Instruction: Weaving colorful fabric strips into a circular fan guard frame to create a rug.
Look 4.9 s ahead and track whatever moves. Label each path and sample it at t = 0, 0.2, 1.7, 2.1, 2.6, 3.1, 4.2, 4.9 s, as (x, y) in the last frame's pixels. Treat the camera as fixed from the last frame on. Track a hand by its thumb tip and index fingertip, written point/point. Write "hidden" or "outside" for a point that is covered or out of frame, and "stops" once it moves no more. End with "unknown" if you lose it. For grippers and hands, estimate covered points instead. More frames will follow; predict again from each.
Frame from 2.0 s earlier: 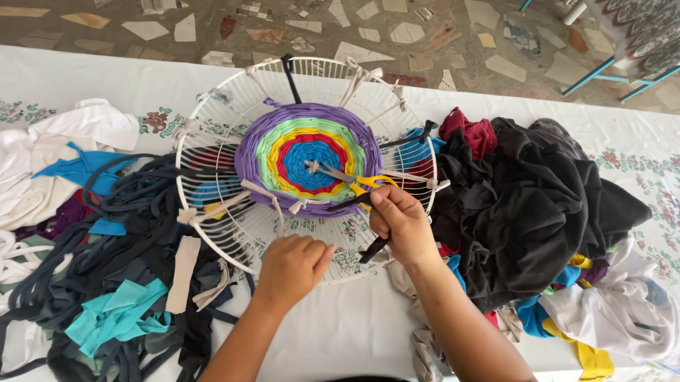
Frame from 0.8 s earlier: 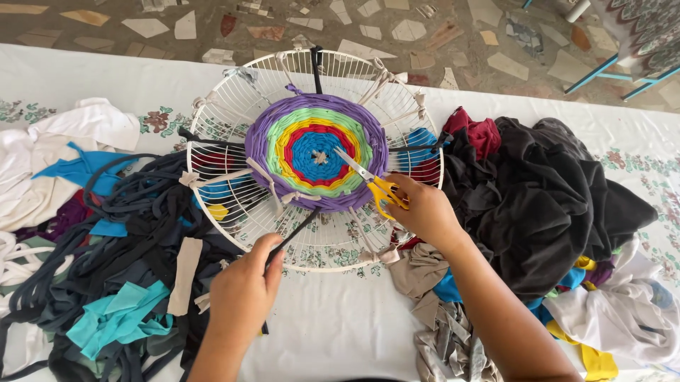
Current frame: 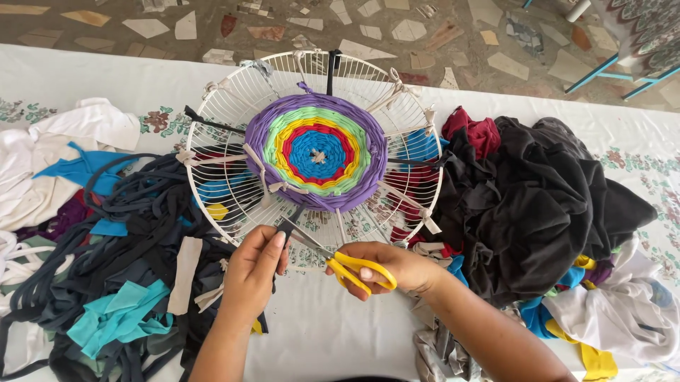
yellow-handled scissors: (338, 261) (325, 257) (361, 196) (361, 176) (366, 179) stops
black fabric strip: (287, 226) (284, 226) (316, 243) (351, 241) (357, 244) (354, 245) (353, 236) (352, 235)
left hand: (279, 239)/(287, 248) (271, 234)/(277, 246) (284, 230)/(276, 226) (351, 215)/(346, 225) (352, 228)/(348, 233) (353, 236)/(346, 232) (347, 218)/(347, 214) (341, 213)/(336, 208)
right hand: (360, 275)/(329, 276) (341, 271)/(315, 271) (352, 207)/(364, 191) (368, 194)/(369, 187) (348, 218)/(354, 221) (356, 223)/(360, 225) (355, 228)/(359, 227) (352, 230)/(357, 231)

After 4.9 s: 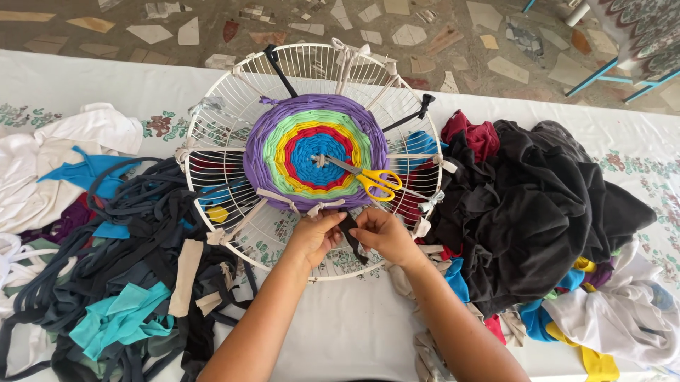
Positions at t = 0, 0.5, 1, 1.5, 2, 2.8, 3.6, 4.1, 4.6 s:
black fabric strip: (353, 236) (362, 219) (358, 225) (359, 235) (357, 236) (340, 228) (342, 244) (342, 238) (349, 237)
left hand: (342, 214)/(337, 209) (359, 219)/(358, 224) (357, 233)/(358, 232) (361, 244)/(369, 243) (362, 253)/(362, 255) (340, 225)/(340, 223) (332, 219)/(338, 223) (332, 219)/(339, 222) (347, 221)/(344, 224)
right hand: (353, 231)/(357, 231) (367, 212)/(366, 207) (367, 214)/(369, 209) (368, 237)/(369, 230) (365, 224)/(369, 212) (348, 254)/(344, 244) (339, 222)/(341, 220) (348, 219)/(349, 216) (351, 230)/(354, 226)

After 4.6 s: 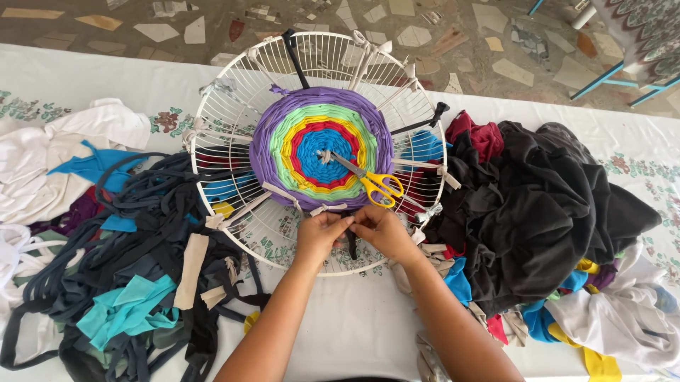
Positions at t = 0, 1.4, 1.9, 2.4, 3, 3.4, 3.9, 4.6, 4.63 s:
yellow-handled scissors: (369, 180) (369, 180) (369, 180) (369, 180) (360, 173) (375, 190) (409, 260) (402, 264) (401, 263)
black fabric strip: (351, 236) (357, 231) (358, 223) (357, 218) (362, 219) (361, 221) (358, 213) stops
left hand: (349, 219)/(346, 222) (345, 223)/(345, 218) (353, 226)/(350, 217) (352, 220)/(352, 217) (365, 229)/(364, 229) (368, 229)/(367, 226) (364, 227)/(366, 220) stops
right hand: (353, 229)/(356, 225) (364, 228)/(357, 216) (364, 235)/(355, 210) (367, 230)/(357, 206) (385, 187)/(384, 170) (391, 210)/(389, 188) (414, 281)/(413, 253) (403, 286)/(403, 260) (404, 285)/(403, 261)

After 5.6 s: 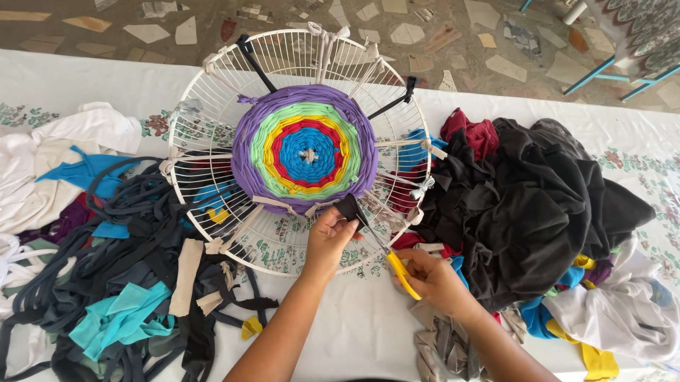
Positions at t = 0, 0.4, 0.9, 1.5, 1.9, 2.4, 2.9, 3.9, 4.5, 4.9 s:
yellow-handled scissors: (392, 258) (399, 258) (393, 264) (393, 259) (393, 259) (390, 259) (390, 260) (404, 265) (418, 257) (415, 254)
black fabric strip: (350, 210) (353, 211) (350, 210) (354, 211) (353, 210) (355, 212) (356, 213) (360, 218) (364, 224) (364, 223)
left hand: (355, 223)/(356, 208) (358, 223)/(360, 211) (355, 222)/(356, 206) (358, 225)/(359, 208) (358, 225)/(358, 208) (360, 228)/(360, 206) (361, 228)/(361, 204) (371, 238)/(372, 232) (380, 244)/(380, 244) (381, 243)/(382, 243)
right hand: (394, 279)/(396, 255) (407, 267)/(392, 265) (393, 284)/(393, 259) (393, 274)/(388, 260) (394, 276)/(389, 262) (389, 275)/(385, 264) (388, 274)/(385, 265) (410, 271)/(396, 274) (431, 254)/(417, 267) (425, 250)/(412, 265)

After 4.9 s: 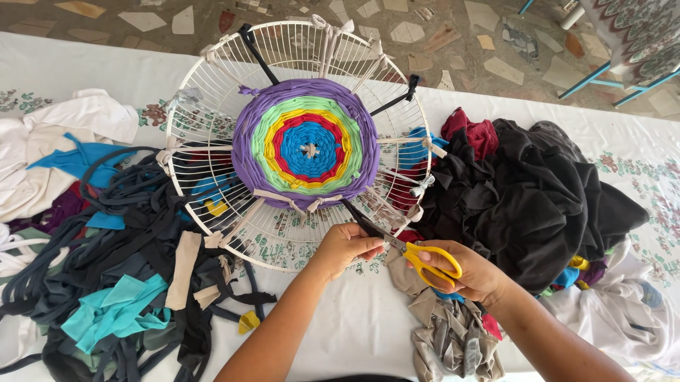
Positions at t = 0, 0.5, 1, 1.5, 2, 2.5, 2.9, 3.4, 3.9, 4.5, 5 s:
yellow-handled scissors: (413, 253) (407, 255) (407, 253) (409, 253) (409, 252) (408, 252) (409, 252) (407, 254) (402, 249) (396, 242) (390, 236)
left hand: (379, 241)/(379, 241) (381, 245)/(379, 242) (382, 248)/(378, 246) (373, 239)/(381, 239) (372, 237)/(384, 226) (375, 241)/(385, 239) (378, 244)/(387, 244) (380, 242)/(378, 245) stops
right hand: (423, 249)/(410, 263) (411, 261)/(408, 268) (410, 258)/(407, 269) (415, 252)/(405, 267) (420, 250)/(408, 266) (421, 248)/(407, 266) (420, 246)/(407, 267) (417, 246)/(409, 266) (410, 243)/(403, 265) (402, 235)/(396, 254) (393, 227)/(387, 247)

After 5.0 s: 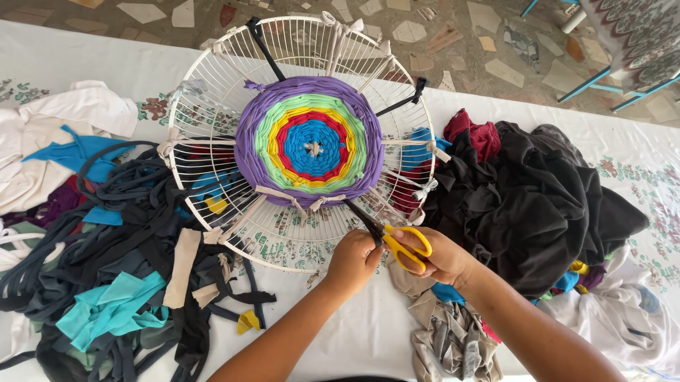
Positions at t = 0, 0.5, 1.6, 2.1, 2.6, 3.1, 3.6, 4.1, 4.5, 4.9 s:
yellow-handled scissors: (393, 239) (391, 238) (390, 240) (391, 239) (392, 235) (387, 230) (383, 227) (423, 214) (404, 203) (411, 209)
black fabric strip: (364, 221) (364, 220) (365, 221) (365, 221) (364, 220) (363, 219) (360, 219) (363, 226) (357, 219) (345, 225)
left hand: (382, 247)/(384, 245) (384, 249)/(384, 244) (385, 252)/(386, 248) (385, 250)/(383, 248) (387, 252)/(384, 249) (387, 254)/(384, 251) (388, 256)/(386, 253) (380, 251)/(383, 250) (373, 241)/(370, 242) (348, 244)/(338, 241)
right hand: (397, 230)/(390, 250) (396, 230)/(394, 254) (399, 230)/(394, 255) (398, 223)/(390, 249) (397, 218)/(387, 246) (390, 211)/(387, 237) (384, 209)/(380, 230) (424, 238)/(413, 221) (401, 191)/(403, 175) (344, 214)/(339, 206)

